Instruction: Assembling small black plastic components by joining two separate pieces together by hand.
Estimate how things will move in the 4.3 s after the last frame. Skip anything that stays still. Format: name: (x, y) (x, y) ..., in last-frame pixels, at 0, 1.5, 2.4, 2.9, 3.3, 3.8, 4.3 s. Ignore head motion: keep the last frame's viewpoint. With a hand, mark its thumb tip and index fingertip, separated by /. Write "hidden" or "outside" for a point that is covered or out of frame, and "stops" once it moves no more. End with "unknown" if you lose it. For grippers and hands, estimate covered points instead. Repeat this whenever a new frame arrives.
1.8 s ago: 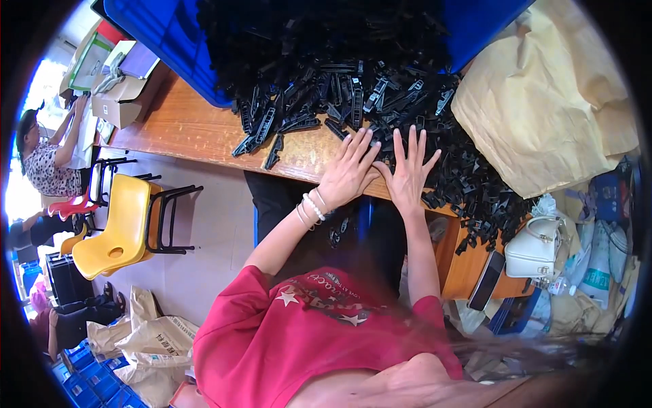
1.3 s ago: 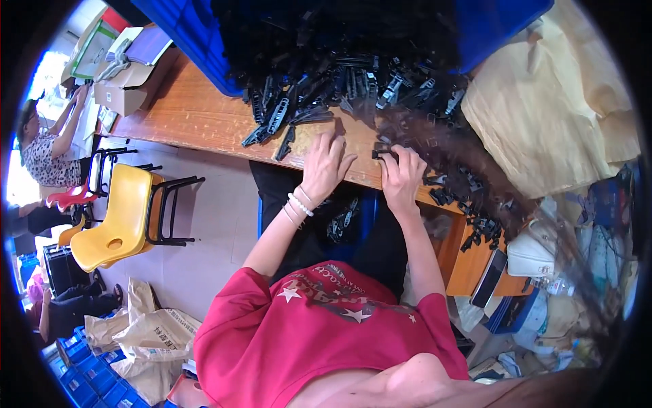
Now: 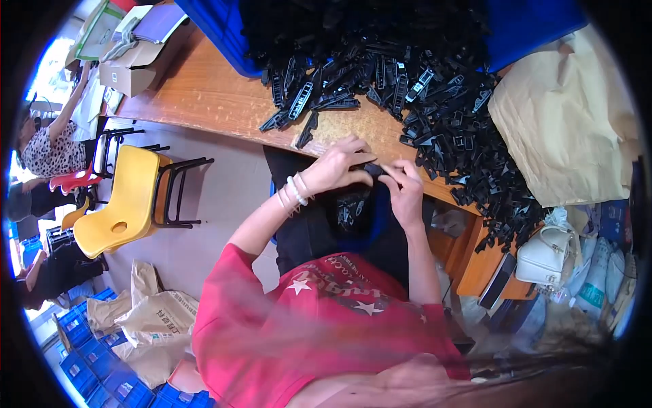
long black plastic clip body: (308, 130) (361, 151) hidden hidden hidden hidden hidden
long black plastic clip body: (338, 104) (338, 104) (346, 102) (349, 110) (355, 130) (366, 157) hidden
small black plastic cap: hidden hidden (420, 161) (398, 151) (401, 151) (383, 162) hidden
left hand: (368, 180)/(372, 158) (352, 176)/(358, 166) (345, 118)/(342, 105) (350, 120)/(346, 118) (345, 134)/(341, 125) (357, 160)/(359, 149) (352, 132)/(345, 113)
right hand: (384, 177)/(385, 167) (383, 169)/(388, 157) (414, 159)/(423, 155) (398, 155)/(403, 152) (403, 155)/(407, 146) (387, 170)/(392, 159) (395, 159)/(392, 146)

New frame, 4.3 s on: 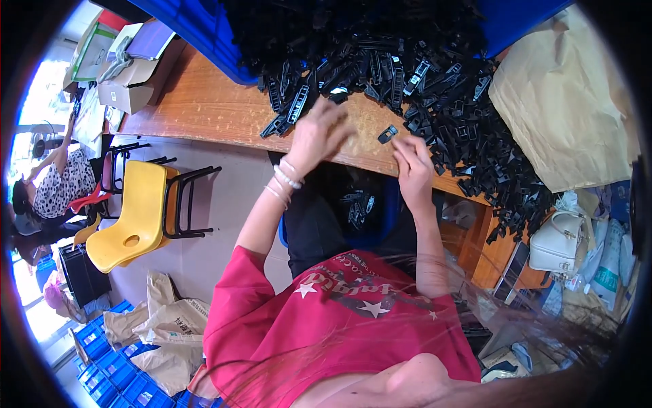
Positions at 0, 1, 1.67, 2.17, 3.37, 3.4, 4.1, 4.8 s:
long black plastic clip body: (335, 99) (358, 148) hidden hidden hidden hidden hidden hidden
small black plastic cap: (387, 135) (380, 150) hidden hidden hidden hidden hidden hidden
long black plastic clip body: (298, 104) (298, 104) (298, 104) (360, 143) (367, 155) (368, 154) hidden hidden
small black plastic cap: hidden hidden (438, 169) (401, 153) (377, 159) (378, 159) hidden hidden
long black plastic clip body: hidden hidden hidden (294, 120) (294, 120) (294, 120) (346, 126) (357, 140)
small black plastic cap: hidden hidden hidden hidden hidden hidden (441, 171) (417, 161)
left hand: (352, 131)/(343, 112) (351, 151)/(349, 141) (303, 106)/(288, 99) (345, 137)/(345, 137) (360, 161)/(366, 150) (360, 162)/(366, 150) (333, 139)/(330, 134) (370, 151)/(365, 138)
right hand: (397, 154)/(393, 141) (381, 160)/(383, 146) (433, 169)/(437, 167) (399, 160)/(407, 146) (378, 168)/(380, 155) (378, 168)/(380, 156) (440, 178)/(448, 171) (417, 167)/(426, 159)

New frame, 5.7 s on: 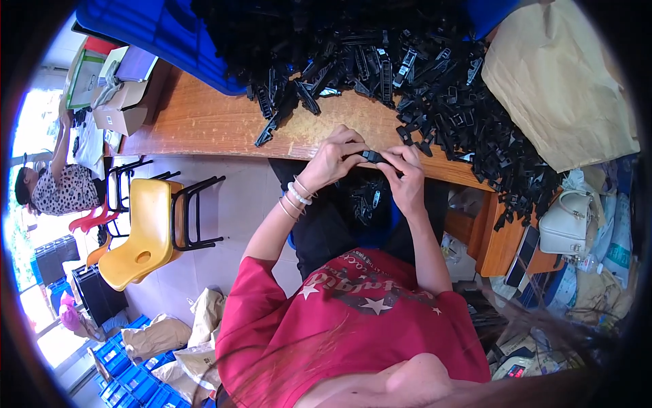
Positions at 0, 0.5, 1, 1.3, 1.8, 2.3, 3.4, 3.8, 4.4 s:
long black plastic clip body: (307, 98) (326, 114) (352, 142) (354, 145) (352, 144) (358, 146) hidden hidden hidden
small black plastic cap: hidden (398, 132) (378, 135) (381, 139) (368, 145) (376, 152) hidden hidden hidden
long black plastic clip body: hidden hidden (318, 94) (318, 94) (318, 94) (318, 94) (318, 94) (348, 121) (366, 146)
small black plastic cap: hidden hidden hidden hidden hidden (423, 148) (423, 148) (403, 149) (383, 149)
left hand: (362, 162)/(366, 149) (327, 128)/(333, 113) (341, 142)/(342, 129) (342, 146)/(343, 134) (346, 148)/(348, 137) (347, 148)/(350, 136) (345, 133)/(335, 115) (348, 130)/(344, 126) (358, 146)/(361, 135)
right hand: (380, 163)/(380, 152) (395, 142)/(395, 136) (376, 142)/(379, 131) (382, 146)/(386, 135) (369, 154)/(372, 141) (376, 160)/(380, 149) (372, 184)/(374, 173) (407, 154)/(408, 139) (385, 157)/(388, 144)

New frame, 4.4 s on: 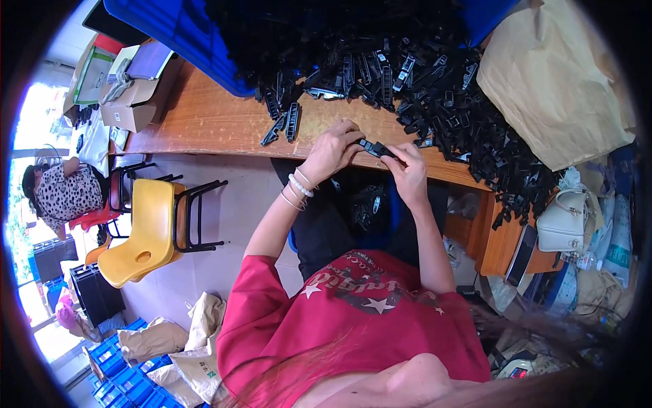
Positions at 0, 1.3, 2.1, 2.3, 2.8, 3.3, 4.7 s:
long black plastic clip body: (292, 121) (341, 130) (354, 153) (352, 166) hidden hidden hidden
small black plastic cap: hidden (391, 143) (366, 154) (362, 169) hidden hidden hidden
long black plastic clip body: (273, 131) (273, 131) (273, 131) (273, 131) (326, 126) (358, 143) hidden
small black plastic cap: hidden (429, 152) (429, 152) (429, 152) (407, 153) (397, 145) hidden
long black plastic clip body: hidden hidden hidden hidden (270, 105) (270, 105) (311, 126)
left hand: (360, 148)/(362, 137) (341, 136)/(334, 130) (348, 158)/(349, 147) (341, 163)/(338, 144) (330, 140)/(321, 138) (348, 148)/(348, 137) (306, 129)/(304, 123)
right hand: (386, 158)/(388, 146) (386, 147)/(391, 133) (370, 162)/(369, 149) (373, 169)/(372, 158) (408, 157)/(411, 151) (393, 146)/(391, 132) (406, 141)/(412, 126)

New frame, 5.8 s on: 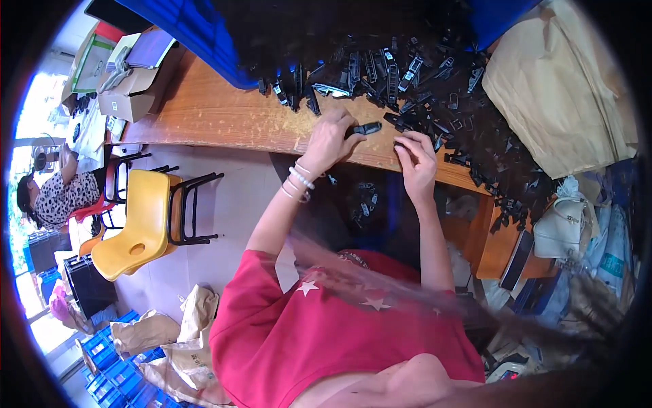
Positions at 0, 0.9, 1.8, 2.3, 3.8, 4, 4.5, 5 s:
long black plastic clip body: (366, 129) (369, 143) (366, 145) hidden hidden hidden hidden hidden
small black plastic cap: (400, 143) (404, 141) (381, 149) hidden hidden hidden hidden hidden
long black plastic clip body: hidden hidden hidden hidden (334, 95) (334, 89) (331, 104) (350, 134)
small black plastic cap: hidden hidden hidden hidden (388, 128) (385, 131) (393, 144) (398, 143)
left hand: (363, 136)/(354, 125) (361, 149)/(361, 136) (360, 153)/(361, 139) (373, 119)/(373, 94) (351, 146)/(355, 131) (336, 110)/(341, 97) (349, 129)/(337, 117) (343, 138)/(343, 131)
right hand: (398, 148)/(397, 138) (406, 149)/(410, 139) (383, 155)/(384, 145) (389, 163)/(393, 150) (384, 152)/(386, 143) (377, 133)/(387, 117) (391, 148)/(398, 139) (393, 148)/(401, 139)

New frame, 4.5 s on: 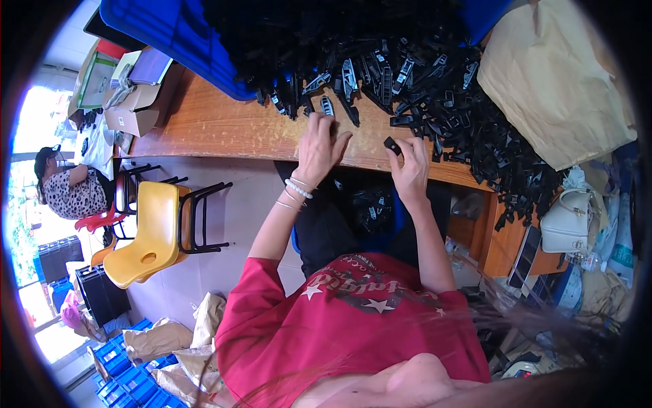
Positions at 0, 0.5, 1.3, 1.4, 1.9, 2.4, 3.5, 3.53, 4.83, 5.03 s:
long black plastic clip body: (328, 110) (348, 139) (365, 160) hidden hidden hidden hidden hidden hidden hidden
small black plastic cap: (392, 146) (396, 145) (374, 162) hidden hidden hidden hidden hidden hidden hidden
long black plastic clip body: hidden (369, 119) (369, 119) (369, 119) (374, 135) (363, 150) hidden hidden hidden hidden
small black plastic cap: hidden hidden (401, 121) (401, 121) (400, 132) (381, 151) hidden hidden hidden hidden
long black plastic clip body: hidden hidden hidden hidden (357, 107) (357, 107) (363, 128) (360, 127) hidden hidden
left hand: (347, 134)/(334, 123) (342, 143)/(342, 136) (364, 165)/(365, 149) (367, 159)/(365, 138) (374, 148)/(368, 139) (356, 156)/(355, 145) (359, 136)/(355, 125) (356, 132)/(351, 121) (382, 162)/(381, 146) (380, 165)/(393, 142)
right hand: (390, 150)/(397, 141) (392, 150)/(399, 140) (378, 167)/(378, 156) (387, 162)/(385, 152) (400, 139)/(403, 127) (388, 157)/(388, 144) (391, 130)/(397, 122) (389, 132)/(395, 121) (423, 43)/(430, 30) (393, 34)/(408, 21)

